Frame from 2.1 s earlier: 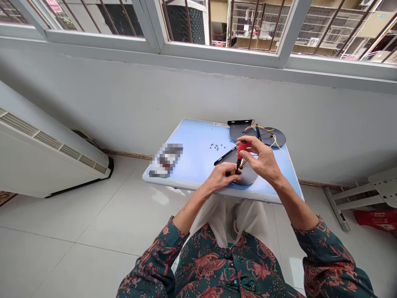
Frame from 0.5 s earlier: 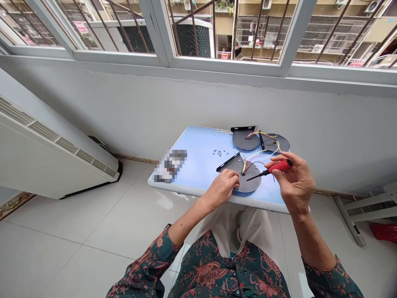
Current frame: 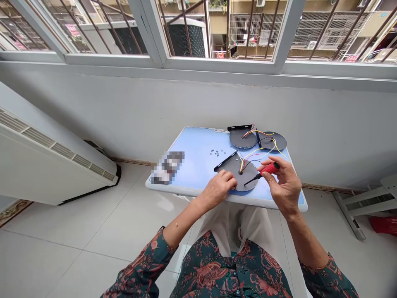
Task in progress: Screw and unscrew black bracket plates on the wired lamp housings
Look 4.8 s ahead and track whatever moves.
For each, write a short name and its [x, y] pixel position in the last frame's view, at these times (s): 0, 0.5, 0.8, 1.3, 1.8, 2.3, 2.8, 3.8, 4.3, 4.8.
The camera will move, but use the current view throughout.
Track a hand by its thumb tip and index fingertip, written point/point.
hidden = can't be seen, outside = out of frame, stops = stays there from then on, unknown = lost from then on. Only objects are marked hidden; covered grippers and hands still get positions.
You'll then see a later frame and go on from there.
red-handled screwdriver: [264, 172] [287, 195] [279, 181] [281, 180] [253, 152] [231, 152] [223, 148] [222, 148] [228, 148] [223, 149]
left hand: [232, 184]/[234, 188] [228, 187]/[234, 190] [230, 185]/[232, 189] [223, 154]/[221, 158] [216, 154]/[219, 153] [218, 170]/[223, 167] [222, 167]/[226, 168] [225, 166]/[225, 170] stops
right hand: [263, 172]/[269, 158] [293, 191]/[303, 182] [285, 177]/[293, 171] [289, 176]/[296, 170] [252, 151]/[258, 140] [231, 151]/[233, 142] [223, 148]/[216, 141] [219, 146]/[217, 140] [220, 146]/[219, 140] [226, 147]/[216, 142]

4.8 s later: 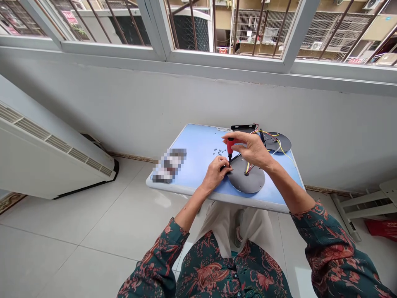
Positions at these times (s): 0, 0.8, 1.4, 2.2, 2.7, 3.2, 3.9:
red-handled screwdriver: [230, 150] [230, 150] [233, 149] [255, 135] [254, 141] stops
right hand: [233, 148]/[223, 142] [232, 147]/[221, 137] [235, 146]/[232, 137] [256, 133]/[261, 120] [256, 140]/[258, 129] stops

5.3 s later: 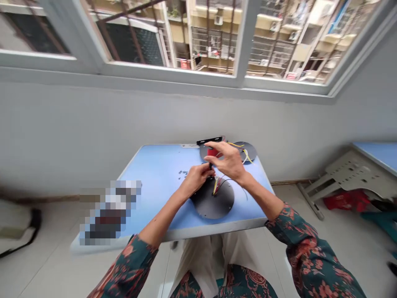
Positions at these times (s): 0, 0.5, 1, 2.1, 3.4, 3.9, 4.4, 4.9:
red-handled screwdriver: [212, 156] [214, 157] [211, 160] [211, 158] [210, 158] [216, 158] [238, 153] [242, 162]
left hand: [214, 171]/[213, 175] [214, 172]/[214, 175] [215, 172]/[211, 174] [213, 171]/[210, 174] [215, 172]/[208, 173] [212, 173]/[211, 173] [206, 175]/[208, 177] [204, 170]/[206, 171]
right hand: [205, 157]/[203, 146] [216, 156]/[203, 149] [216, 157]/[205, 155] [215, 152]/[205, 147] [212, 153]/[206, 147] [218, 153]/[213, 147] [242, 148]/[242, 140] [245, 156]/[241, 149]

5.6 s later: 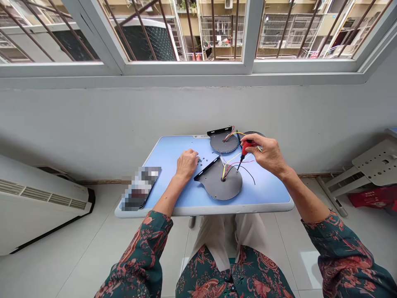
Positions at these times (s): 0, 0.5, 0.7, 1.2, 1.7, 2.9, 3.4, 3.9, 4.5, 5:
red-handled screwdriver: [244, 152] [241, 151] [242, 150] [244, 150] [247, 149] [241, 151] [244, 150] [243, 151] [251, 141] [265, 148]
left hand: [196, 158]/[199, 157] [234, 160]/[240, 160] [239, 165]/[239, 169] [240, 166]/[236, 169] [241, 168]/[237, 170] [242, 169]/[235, 170] [239, 166]/[237, 169] [241, 167]/[238, 169] [235, 168]/[238, 169] unknown
right hand: [248, 149]/[241, 144] [247, 147]/[237, 146] [247, 147]/[237, 145] [244, 146]/[244, 144] [250, 146]/[245, 143] [244, 148]/[239, 143] [245, 146]/[242, 140] [246, 147]/[240, 142] [256, 137]/[255, 129] [273, 143]/[273, 143]

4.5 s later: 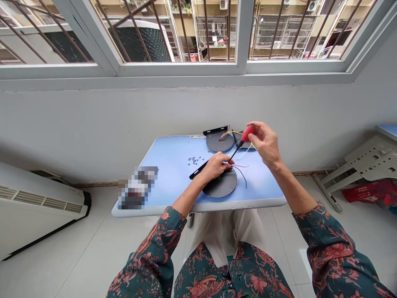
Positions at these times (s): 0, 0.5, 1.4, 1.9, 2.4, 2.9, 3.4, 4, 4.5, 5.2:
red-handled screwdriver: [244, 138] [259, 144] [253, 147] [258, 148] [259, 147] [256, 148] [259, 147] [253, 164] [243, 185] [243, 185]
right hand: [249, 134]/[248, 127] [266, 140]/[267, 140] [262, 142]/[261, 140] [268, 142]/[268, 141] [270, 142]/[269, 140] [268, 142]/[267, 141] [270, 143]/[271, 142] [261, 155]/[267, 155] [230, 180]/[227, 181] [227, 174]/[227, 169]

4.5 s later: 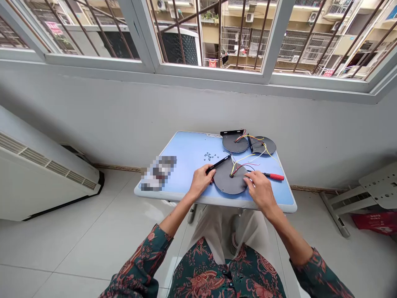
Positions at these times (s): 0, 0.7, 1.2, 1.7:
red-handled screwdriver: [270, 175] [270, 175] [267, 169] [263, 165]
right hand: [243, 180]/[239, 181] [240, 174]/[240, 170] [267, 173]/[266, 174] [268, 190]/[264, 182]

